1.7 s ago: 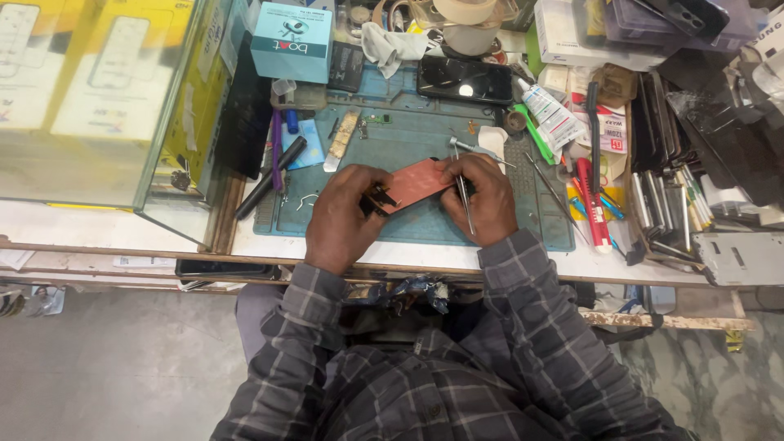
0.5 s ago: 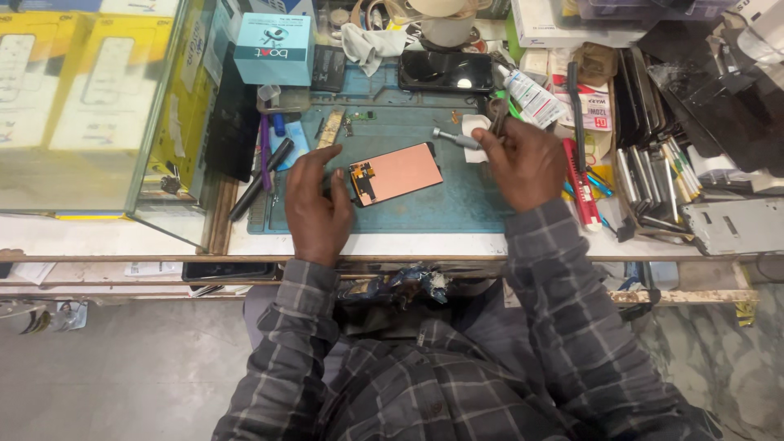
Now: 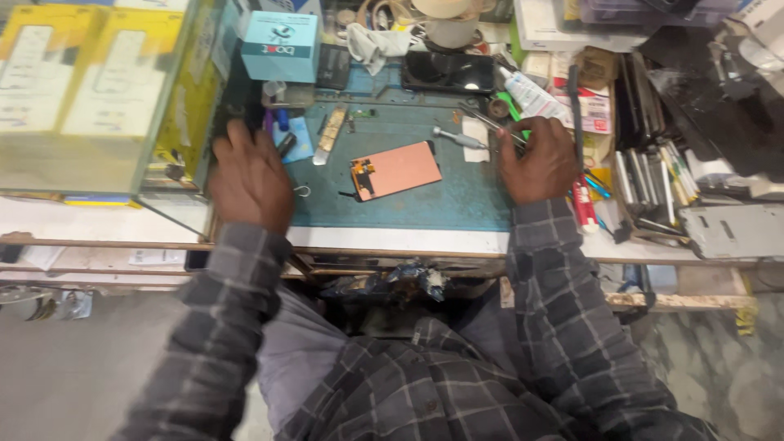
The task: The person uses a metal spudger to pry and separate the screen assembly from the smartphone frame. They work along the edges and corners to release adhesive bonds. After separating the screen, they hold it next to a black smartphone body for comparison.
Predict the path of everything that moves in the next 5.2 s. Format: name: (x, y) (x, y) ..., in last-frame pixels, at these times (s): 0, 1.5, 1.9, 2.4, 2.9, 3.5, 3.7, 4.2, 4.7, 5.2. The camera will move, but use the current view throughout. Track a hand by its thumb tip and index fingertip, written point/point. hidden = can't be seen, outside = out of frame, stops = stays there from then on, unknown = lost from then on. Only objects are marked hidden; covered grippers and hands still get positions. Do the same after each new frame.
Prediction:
copper-backed phone screen assembly: (396, 170) (396, 165) (402, 161) (401, 146) (358, 167) (402, 193) (404, 190) (399, 188) (402, 197) (379, 168)
glossy black sheet with white print: hidden (496, 105) (492, 107) (488, 109) (479, 109) (435, 135) (442, 146) (476, 116) (463, 120) (468, 119)
thin metal spudger tool: (491, 124) hidden hidden hidden hidden (503, 136) stops
left hand: (272, 140)/(259, 138) (414, 186)/(391, 132) (418, 188)/(391, 143) (418, 152)/(388, 149) (344, 185)/(347, 170) (379, 187)/(393, 187) (377, 183)/(396, 173) (394, 173)/(390, 166) (399, 178)/(376, 172) (372, 159)/(339, 128)
right hand: (501, 133)/(517, 134) (495, 137)/(498, 136) (485, 145)/(493, 137) (482, 148)/(486, 139) (477, 152)/(482, 141) (448, 174)/(441, 162) (445, 180)/(444, 157) (471, 155)/(473, 139) (462, 162)/(462, 154) (454, 168)/(460, 152)

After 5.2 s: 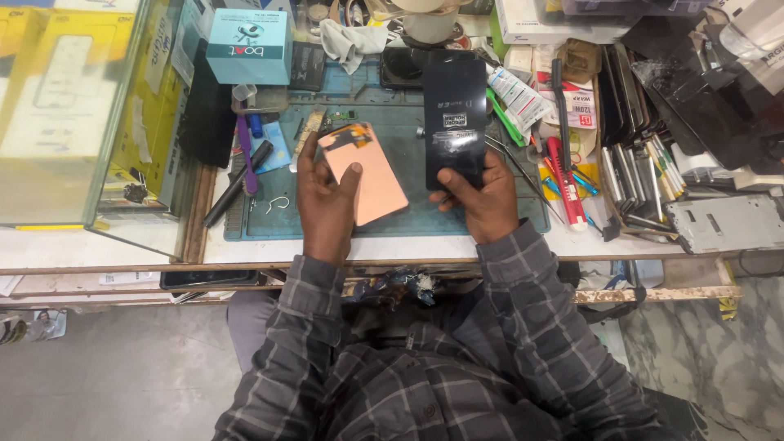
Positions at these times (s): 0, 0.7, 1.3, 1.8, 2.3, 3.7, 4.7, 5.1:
copper-backed phone screen assembly: (364, 174) (354, 160) (354, 162) (358, 165) (357, 165) (355, 159) (415, 245) (378, 186)
glossy black sheet with white print: (454, 120) (438, 130) (443, 135) (436, 140) (429, 137) (466, 130) (428, 133) (472, 111)
left hand: (355, 167)/(319, 134) (348, 161)/(331, 143) (352, 164)/(337, 144) (356, 167)/(341, 144) (354, 169)/(332, 139) (346, 158)/(332, 139) (420, 232)/(424, 219) (381, 165)/(388, 149)
right hand: (443, 173)/(448, 155) (426, 178)/(429, 173) (425, 177)/(427, 175) (427, 176)/(428, 175) (423, 182)/(426, 173) (440, 167)/(439, 157) (432, 180)/(438, 160) (457, 157)/(458, 143)

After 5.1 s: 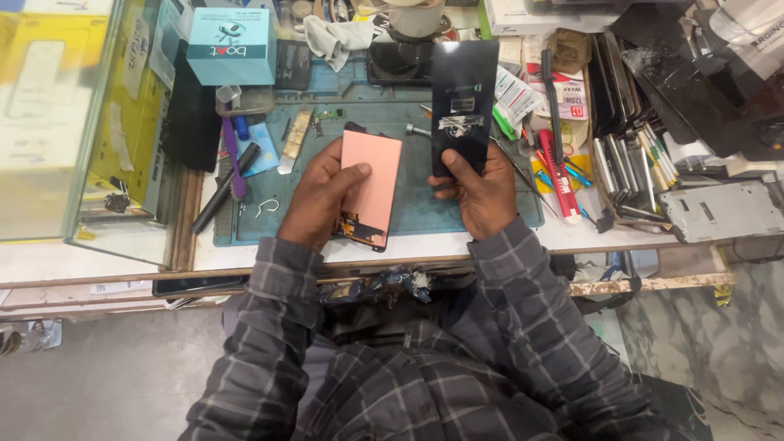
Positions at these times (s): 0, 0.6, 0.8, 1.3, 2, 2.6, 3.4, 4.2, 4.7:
copper-backed phone screen assembly: (368, 187) (370, 196) (370, 197) stops
glossy black sheet with white print: (462, 108) (412, 96) (411, 96) (419, 97) (416, 100) (417, 113) (415, 106) (403, 111) (406, 112)
left hand: (369, 166)/(376, 149) (386, 175)/(375, 162) (385, 177)/(377, 162) (385, 176)/(377, 162) (388, 178)/(380, 162) (394, 182)/(387, 170) (396, 185)/(390, 172) (395, 184)/(390, 173) (389, 176)/(389, 165)
right hand: (447, 155)/(449, 140) (415, 154)/(415, 143) (410, 152)/(412, 141) (413, 153)/(415, 146) (412, 154)/(414, 147) (415, 155)/(413, 149) (413, 150)/(411, 149) (410, 150)/(408, 146) (422, 145)/(417, 141)

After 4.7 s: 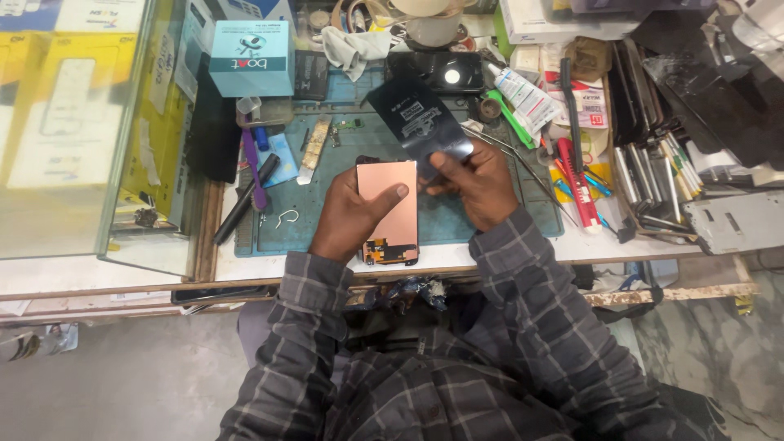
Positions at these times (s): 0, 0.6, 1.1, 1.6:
right hand: (435, 157)/(430, 152) (427, 167)/(426, 160) (428, 169)/(425, 159) (453, 150)/(448, 135)

